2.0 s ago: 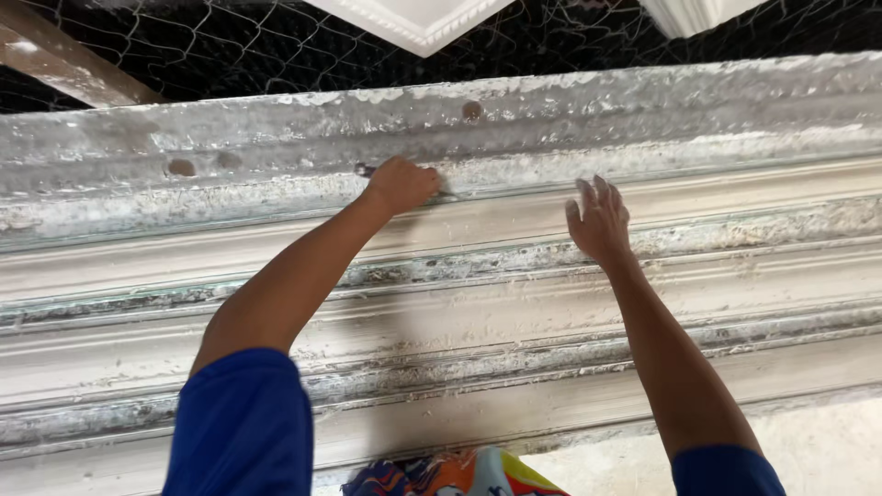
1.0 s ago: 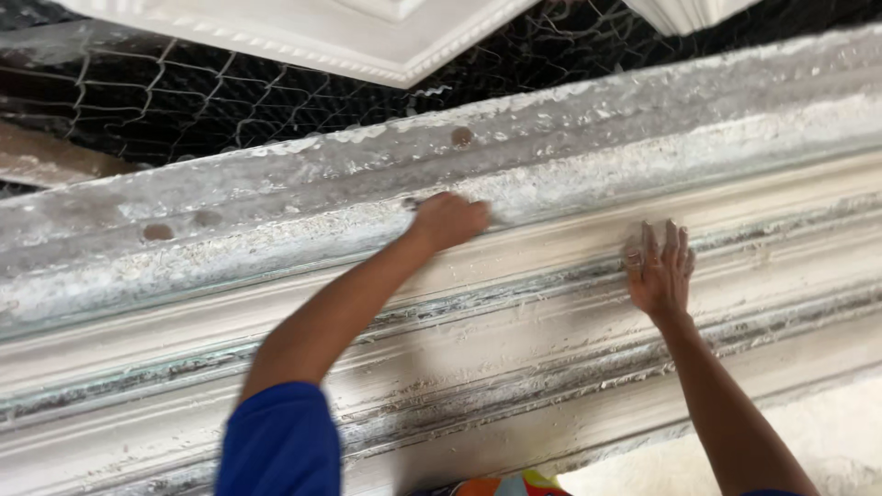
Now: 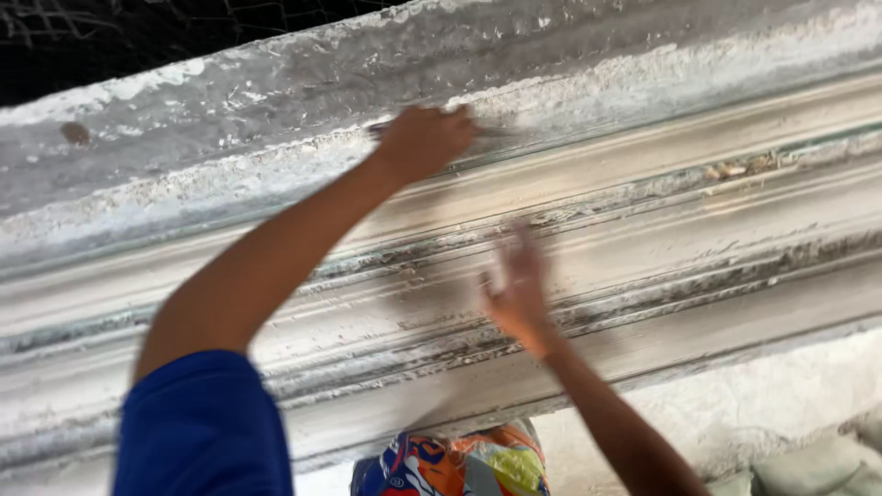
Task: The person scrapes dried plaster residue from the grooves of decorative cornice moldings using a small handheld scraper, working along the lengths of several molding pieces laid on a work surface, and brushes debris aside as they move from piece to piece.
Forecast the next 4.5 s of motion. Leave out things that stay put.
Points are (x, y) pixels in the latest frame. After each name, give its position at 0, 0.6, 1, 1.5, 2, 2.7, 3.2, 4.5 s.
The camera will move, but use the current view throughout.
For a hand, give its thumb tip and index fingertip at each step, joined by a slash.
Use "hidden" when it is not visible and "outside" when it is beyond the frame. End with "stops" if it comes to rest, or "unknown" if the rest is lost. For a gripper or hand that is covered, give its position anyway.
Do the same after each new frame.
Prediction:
small metal scraper with purple handle: (438, 132) (406, 132) (319, 169) (657, 72) (727, 57) (873, 34) (555, 322) outside
left hand: (459, 142)/(471, 135) (421, 154)/(410, 158) (357, 187)/(362, 167) (687, 82)/(670, 84) (747, 72)/(745, 79) outside (569, 329)/(560, 322) outside/(163, 488)
right hand: (481, 267)/(493, 230) (625, 197)/(643, 164) (613, 205)/(634, 169) (609, 224)/(618, 189) (857, 128)/outside (873, 129)/outside (749, 153)/(728, 150) outside

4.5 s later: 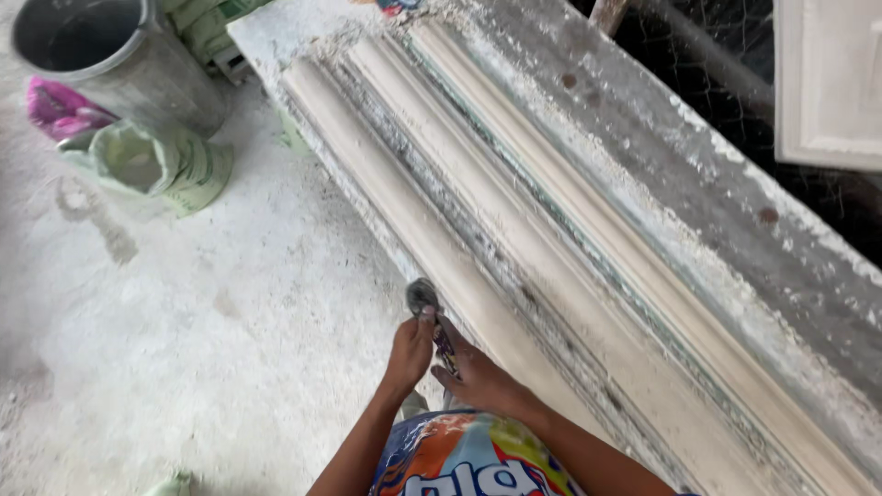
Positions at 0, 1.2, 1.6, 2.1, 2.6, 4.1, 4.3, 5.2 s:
small metal scraper with purple handle: (433, 325) (469, 143) (448, 127) (420, 97) (445, 109) (494, 154) (504, 162) (555, 196)
left hand: (427, 311)/(433, 338) (460, 139)/(462, 135) (442, 125)/(444, 121) (418, 103)/(421, 98) (430, 115)/(440, 119) (486, 147)/(497, 158) (498, 156)/(505, 169) (554, 197)/(547, 198)
right hand: (434, 365)/(441, 314) (468, 151)/(479, 147) (447, 134)/(453, 135) (423, 102)/(428, 97) (448, 202)/(463, 178) (570, 288)/(595, 296) (571, 286)/(598, 292) (560, 288)/(577, 292)

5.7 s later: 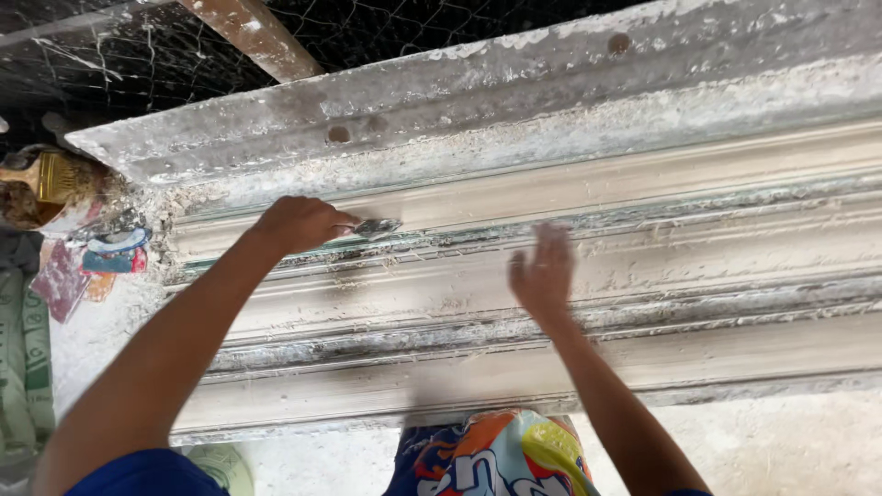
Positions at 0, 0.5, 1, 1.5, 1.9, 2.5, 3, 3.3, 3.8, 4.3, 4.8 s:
small metal scraper with purple handle: (353, 227) (404, 224) (405, 232) (437, 226) (449, 229) (445, 231) (476, 224) (539, 211) (626, 198) (564, 207) (501, 217)
left hand: (352, 233)/(363, 225) (390, 231)/(402, 229) (387, 240)/(414, 227) (406, 230)/(429, 221) (431, 231)/(448, 227) (439, 238)/(458, 225) (470, 231)/(485, 226) (530, 211)/(533, 215) (618, 204)/(633, 195) (594, 192)/(591, 189) (488, 230)/(504, 201)
right hand: (523, 249)/(545, 222) (643, 230)/(659, 211) (650, 238)/(663, 217) (650, 242)/(664, 215) (649, 241)/(665, 216) (641, 238)/(661, 216) (636, 234)/(659, 218) (636, 226)/(670, 208) (635, 240)/(654, 231) (828, 198)/(865, 175) (839, 204)/(861, 180)

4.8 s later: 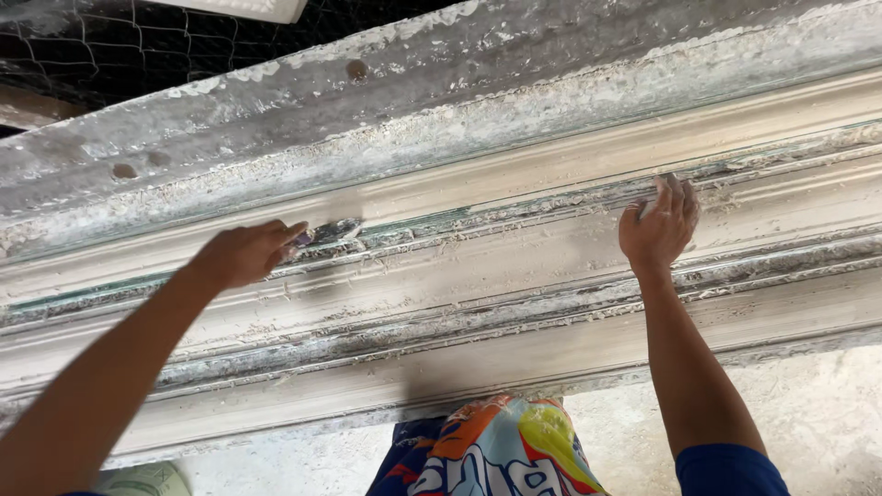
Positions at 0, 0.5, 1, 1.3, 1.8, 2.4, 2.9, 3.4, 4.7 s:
small metal scraper with purple handle: (311, 238) (394, 219) (427, 215) (564, 178) (537, 190) (617, 168) (660, 161) (722, 149) (742, 139)
left hand: (297, 253)/(315, 222) (373, 227)/(402, 212) (401, 221)/(429, 206) (547, 184)/(553, 177) (527, 196)/(543, 187) (595, 175)/(614, 163) (629, 173)/(662, 156) (691, 159)/(719, 143) (705, 152)/(715, 146)
right hand: (641, 200)/(658, 175) (645, 202)/(660, 177) (637, 201)/(662, 176) (630, 197)/(664, 177) (793, 167)/(826, 141) (799, 163)/(824, 142) (801, 169)/(841, 130) (797, 176)/(831, 138) (779, 175)/(833, 132)

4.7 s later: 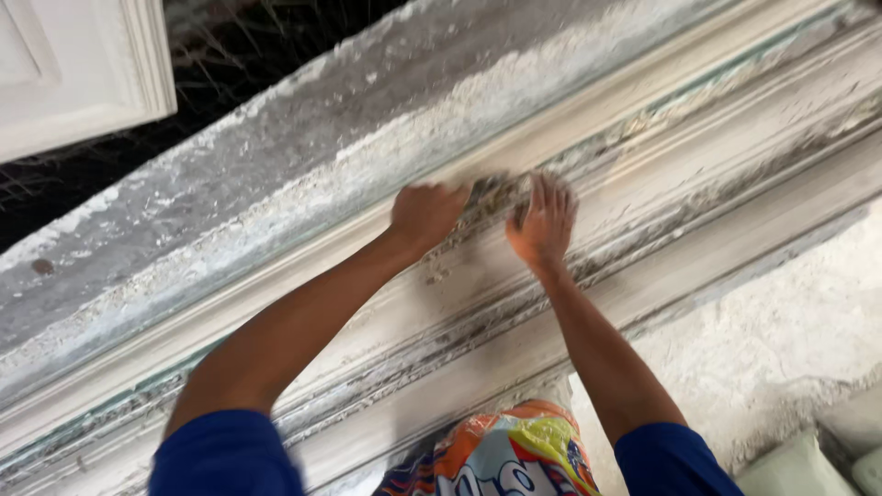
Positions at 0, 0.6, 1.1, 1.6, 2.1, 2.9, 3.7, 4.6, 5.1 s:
small metal scraper with purple handle: (466, 194) (447, 211) (475, 199) (510, 288) (401, 487) outside (48, 495) outside outside
left hand: (437, 215)/(448, 205) (439, 219)/(456, 194) (452, 219)/(467, 197) (524, 310)/(511, 300) outside/(401, 492) outside outside outside outside
right hand: (515, 212)/(538, 168) (611, 167)/(630, 132) (657, 127)/(668, 92) (621, 150)/(611, 139) (435, 393)/(425, 388) outside outside/(57, 479) outside outside

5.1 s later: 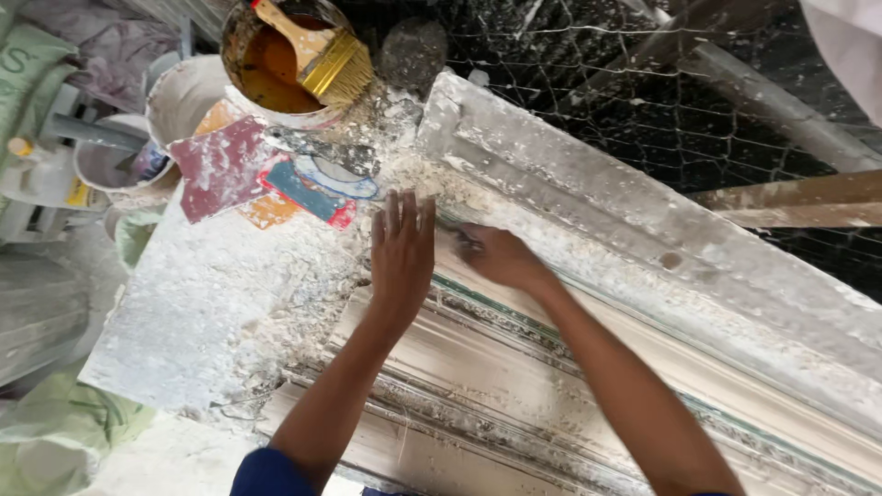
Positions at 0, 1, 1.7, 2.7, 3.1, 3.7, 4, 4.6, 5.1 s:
small metal scraper with purple handle: (452, 230) (464, 218) (482, 249) (508, 249) (648, 323) (653, 309) (577, 328) (520, 427) (536, 377)
left hand: (420, 240)/(425, 212) (463, 227)/(475, 212) (466, 257)/(499, 256) (488, 252)/(513, 245) (633, 319)/(624, 314) (644, 304)/(635, 299) (564, 352)/(560, 337) (527, 455)/(507, 431) (534, 397)/(526, 369)
right hand: (471, 258)/(464, 234) (664, 404)/(690, 392) (649, 416)/(679, 399) (653, 415)/(684, 395) (654, 416)/(687, 396) (647, 403)/(678, 384) (641, 384)/(669, 367) (600, 369)/(595, 356) (738, 405)/(756, 391)

